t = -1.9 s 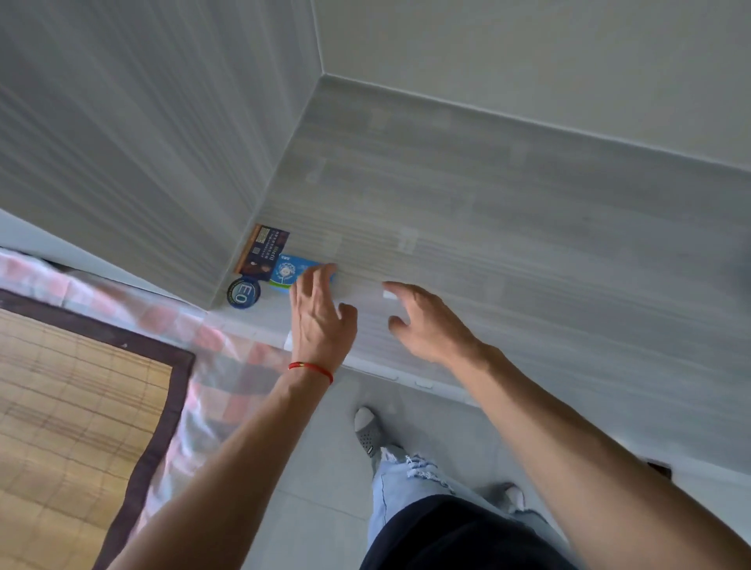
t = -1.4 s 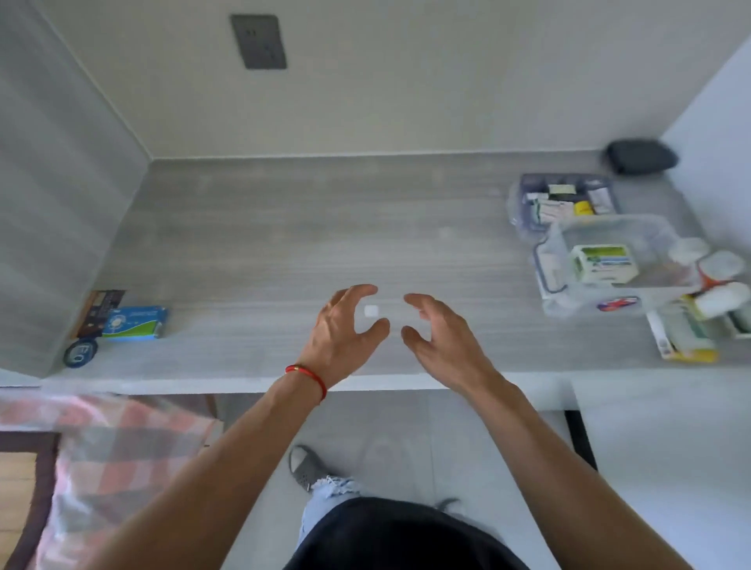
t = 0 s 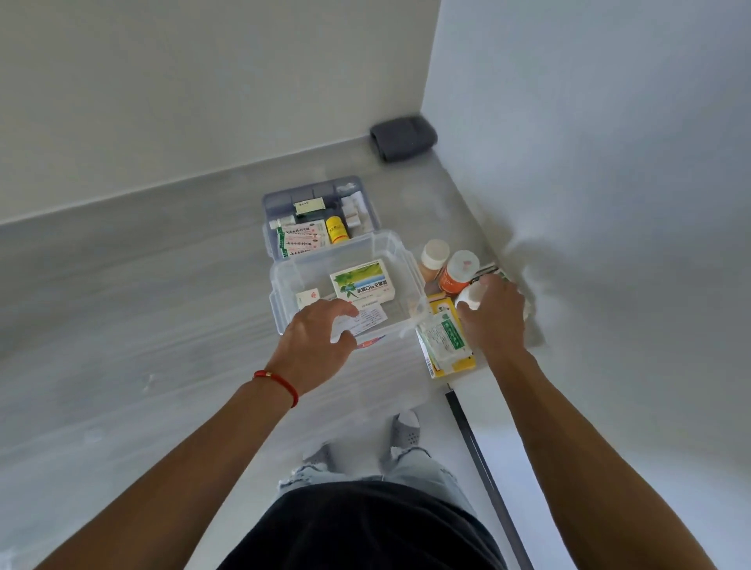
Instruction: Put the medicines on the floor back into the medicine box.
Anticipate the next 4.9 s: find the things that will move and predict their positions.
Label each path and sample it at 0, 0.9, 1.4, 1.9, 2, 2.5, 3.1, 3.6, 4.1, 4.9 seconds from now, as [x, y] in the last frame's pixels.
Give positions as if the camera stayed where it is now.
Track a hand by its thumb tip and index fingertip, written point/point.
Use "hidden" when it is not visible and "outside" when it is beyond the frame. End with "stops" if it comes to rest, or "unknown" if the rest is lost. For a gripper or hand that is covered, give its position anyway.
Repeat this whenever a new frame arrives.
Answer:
white medicine bottle: [473, 295] [369, 285] hidden hidden hidden hidden [303, 293] stops
yellow medicine box with sachet: [445, 337] [445, 337] [445, 337] [438, 321] [439, 321] [464, 307] [449, 338] [449, 326] [430, 286] [367, 313]
left hand: [347, 333]/[355, 313] [380, 306]/[364, 273] [322, 302]/[305, 285] [314, 300]/[314, 298] [310, 300]/[313, 301] [311, 303]/[321, 300] [352, 317]/[357, 300] [342, 318]/[347, 308] [370, 273]/[382, 280] [328, 327]/[323, 304]
right hand: [463, 301]/[483, 283] [389, 270]/[385, 250] [469, 266]/[463, 261] [419, 347]/[453, 302] [422, 345]/[456, 301] [477, 322]/[484, 286] [450, 339]/[466, 287] [442, 348]/[470, 309] [448, 321]/[432, 248] [383, 326]/[341, 296]

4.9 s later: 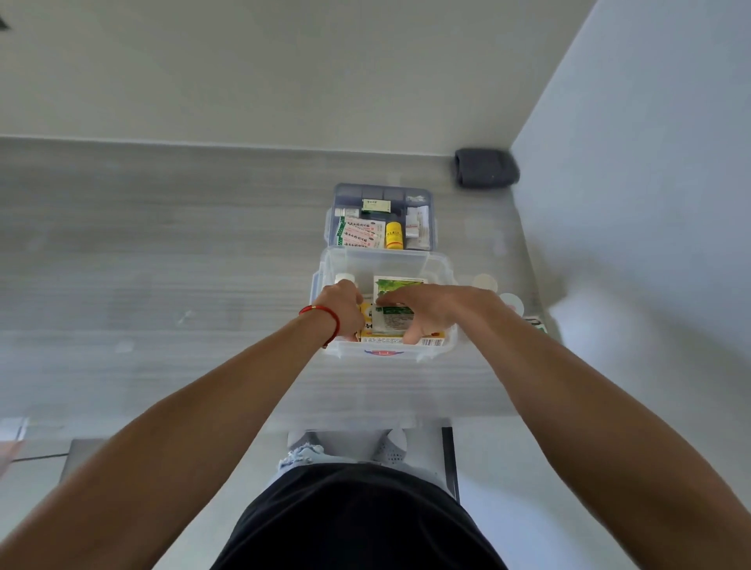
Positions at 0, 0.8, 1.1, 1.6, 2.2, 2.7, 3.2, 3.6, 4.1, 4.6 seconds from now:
yellow medicine box with sachet: [399, 322] [400, 322] [398, 326] [396, 326] [421, 326] stops
stack of green and white sachets: [535, 323] [535, 323] [535, 323] [535, 323] [528, 344] [533, 342] [562, 334] [413, 296] [392, 315] [394, 323]
left hand: [357, 323]/[359, 300] [368, 327]/[367, 310] [365, 314]/[367, 306] [355, 315]/[373, 313] [402, 303]/[422, 300] [387, 302]/[406, 297] [370, 292]/[389, 286] [402, 275]/[391, 260] [389, 331]/[380, 294] [379, 317]/[383, 305]
right hand: [409, 340]/[378, 298] [401, 342]/[383, 303] [406, 334]/[395, 306] [410, 310]/[402, 299] [523, 335]/[541, 317] [514, 357]/[542, 334] [544, 361]/[581, 326] [421, 322]/[406, 270] [417, 326]/[381, 285] [410, 317]/[403, 304]

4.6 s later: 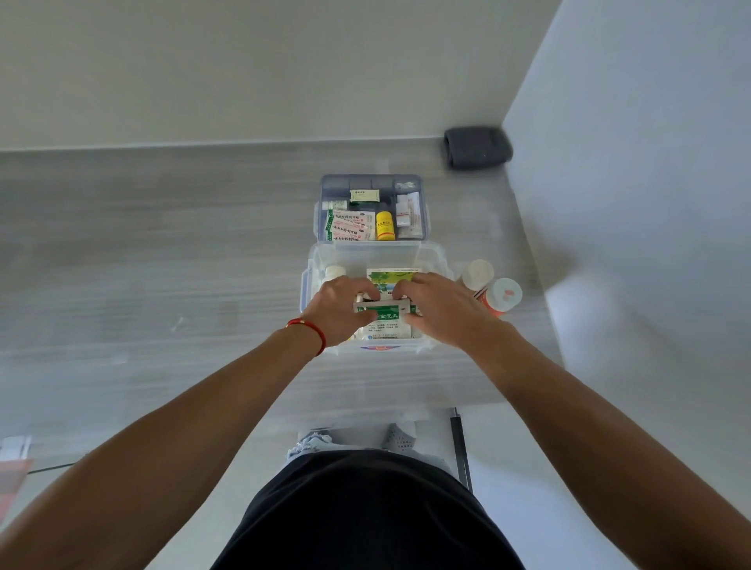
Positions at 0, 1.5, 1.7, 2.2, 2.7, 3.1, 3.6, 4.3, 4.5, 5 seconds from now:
stack of green and white sachets: [387, 319] [388, 284] [387, 281] [395, 279] stops
orange bottle with white cap: [501, 297] [501, 297] [501, 297] [487, 305] [519, 281] [381, 273] [335, 316] [333, 324] stops
tan bottle with white cap: [475, 276] [475, 276] [475, 276] [475, 276] [475, 276] [475, 276] [475, 276] [475, 276] [475, 276] [499, 251]
left hand: [373, 312]/[377, 300] [379, 273]/[367, 276] [361, 273]/[367, 270] [382, 297]/[387, 293] [324, 275]/[346, 267] [337, 280]/[356, 253] [289, 299]/[312, 275] [326, 320]/[332, 304] [323, 314]/[331, 299] [313, 291]/[327, 278]
right hand: [405, 310]/[397, 297] [410, 291]/[401, 286] [411, 287]/[400, 279] [495, 286]/[512, 266] [502, 285]/[537, 273] [374, 281]/[388, 252] [341, 328]/[336, 301] [390, 281]/[380, 270] [483, 267]/[485, 242] [493, 253]/[515, 233]

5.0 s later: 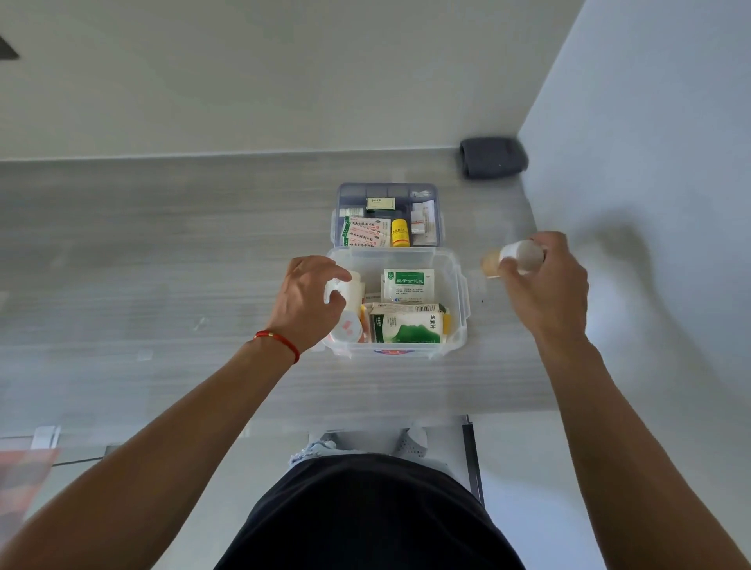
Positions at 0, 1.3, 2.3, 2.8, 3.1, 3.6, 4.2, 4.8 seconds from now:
tan bottle with white cap: [513, 259] [382, 280] stops
gray compartment tray of medicines: [387, 216] [387, 216] [391, 215] [389, 192] [402, 188] [392, 284] [393, 296] [389, 298]
left hand: [329, 294]/[343, 282] [327, 272]/[339, 253] [350, 210]/[350, 213] [341, 206]/[342, 199] [339, 206]/[335, 184] [327, 307]/[321, 275] [329, 272]/[321, 266] [329, 273]/[331, 261]
right hand: [507, 260]/[529, 241] [422, 261]/[419, 246] [435, 230]/[431, 225] [447, 202]/[440, 200] [468, 204]/[463, 185] [459, 307]/[457, 284] [455, 280]/[461, 261] [454, 283]/[463, 257]

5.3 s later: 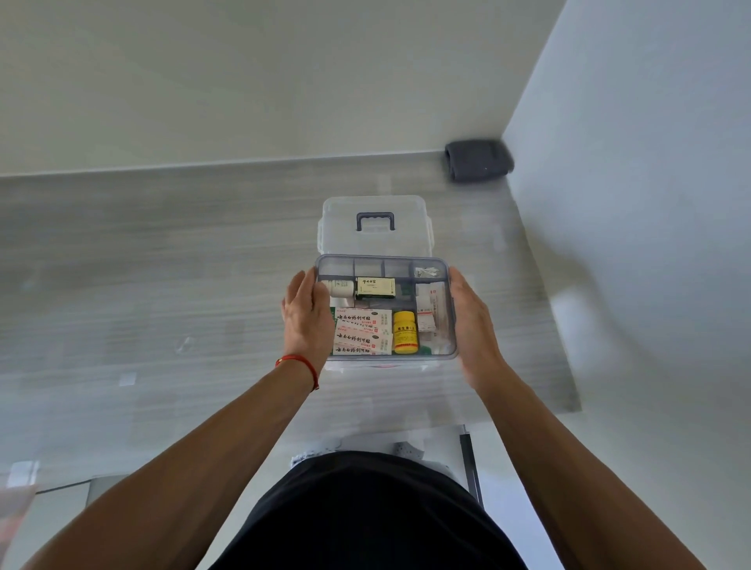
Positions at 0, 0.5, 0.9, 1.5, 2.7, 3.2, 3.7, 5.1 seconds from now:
orange bottle with white cap: hidden hidden [332, 345] [343, 330] [353, 347] [340, 357] hidden hidden
gray compartment tray of medicines: [385, 307] [373, 295] [277, 254] [284, 264] [316, 275] [383, 300] [384, 306] [384, 312]
left hand: [315, 286]/[331, 294] [292, 281]/[314, 287] [201, 265]/[212, 252] [206, 266]/[224, 256] [240, 268]/[257, 258] [306, 279]/[332, 278] [310, 290]/[327, 299] [324, 225]/[319, 238]
right hand: [454, 274]/[423, 282] [449, 250]/[423, 245] [339, 340]/[338, 325] [359, 324]/[361, 313] [384, 340]/[383, 332] [456, 283]/[442, 296] [451, 288]/[447, 288] [431, 224]/[431, 233]

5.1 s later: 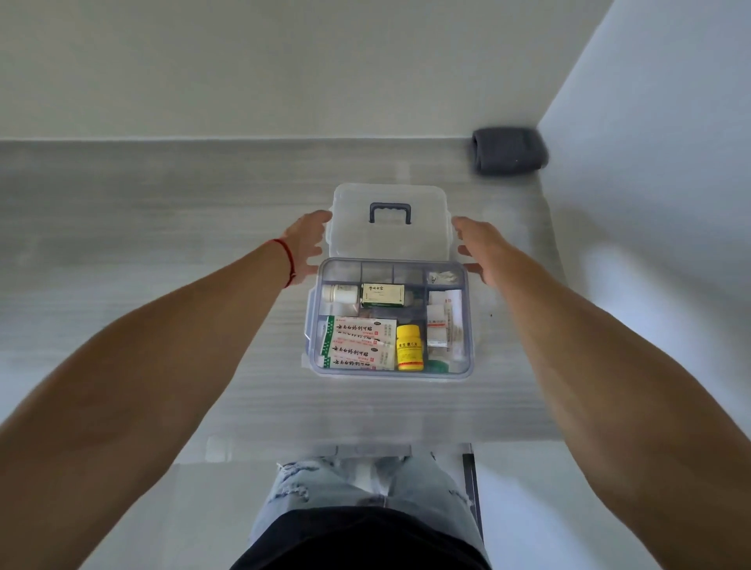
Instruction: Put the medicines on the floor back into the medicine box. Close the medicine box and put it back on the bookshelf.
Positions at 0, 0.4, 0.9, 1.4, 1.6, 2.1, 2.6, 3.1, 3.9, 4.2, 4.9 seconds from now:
clear lid with dark handle: [390, 221] [395, 215] [394, 234] [388, 319] [389, 322] [393, 320] [393, 321] [390, 320] [389, 318] [388, 321] [402, 328]
left hand: [333, 216]/[327, 228] [328, 212]/[336, 217] [310, 254]/[308, 230] [314, 340]/[310, 312] [375, 334]/[376, 289] [435, 341]/[441, 295] [437, 340]/[441, 292] [441, 345]/[440, 295] [331, 307]/[323, 320] [325, 303]/[316, 323] [297, 315]/[331, 313]
right hand: [452, 222]/[451, 231] [455, 213]/[456, 225] [480, 250]/[487, 258] [461, 324]/[483, 309] [458, 327]/[479, 309] [465, 337]/[451, 326] [467, 335]/[462, 332] [453, 327]/[468, 316] [398, 306]/[437, 265] [397, 307]/[436, 267] [450, 365]/[452, 330]

